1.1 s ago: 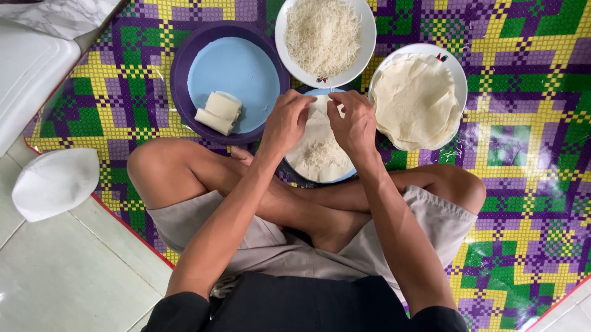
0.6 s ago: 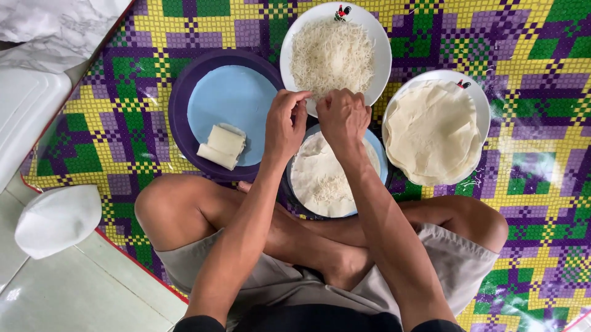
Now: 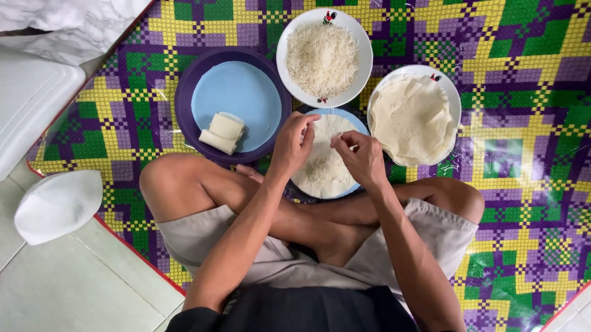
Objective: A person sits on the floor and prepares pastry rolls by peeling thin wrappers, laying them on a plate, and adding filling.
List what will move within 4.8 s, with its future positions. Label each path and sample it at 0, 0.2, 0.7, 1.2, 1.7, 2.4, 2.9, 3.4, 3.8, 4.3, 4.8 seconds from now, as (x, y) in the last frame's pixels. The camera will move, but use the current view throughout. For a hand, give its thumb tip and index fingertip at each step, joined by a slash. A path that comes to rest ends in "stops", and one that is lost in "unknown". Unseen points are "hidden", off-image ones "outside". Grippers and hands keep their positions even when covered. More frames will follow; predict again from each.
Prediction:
left hand: (311, 124)/(321, 116) (315, 149)/(323, 141) (317, 157)/(322, 151) (317, 172)/(323, 163) (318, 161)/(323, 155) (315, 164)/(313, 164) (318, 175)/(317, 156) (323, 173)/(321, 160) stops
right hand: (335, 138)/(335, 146) (339, 158)/(342, 164) (334, 183)/(339, 183) (346, 173)/(334, 165) (346, 174)/(335, 169) (334, 170)/(330, 164) (340, 171)/(339, 154) (336, 170)/(328, 159) (348, 173)/(346, 152) (339, 174)/(336, 157) (332, 177)/(332, 156)

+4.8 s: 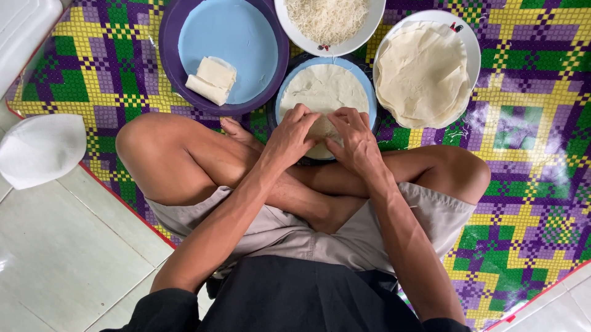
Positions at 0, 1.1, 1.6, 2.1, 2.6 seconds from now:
left hand: (318, 138)/(318, 118) (321, 134)/(316, 129) (296, 110)/(300, 108) (292, 119)/(279, 104) (302, 123)/(296, 120)
right hand: (327, 139)/(328, 116) (333, 132)/(333, 126) (367, 118)/(366, 114) (364, 124)/(370, 120) (367, 125)/(377, 119)

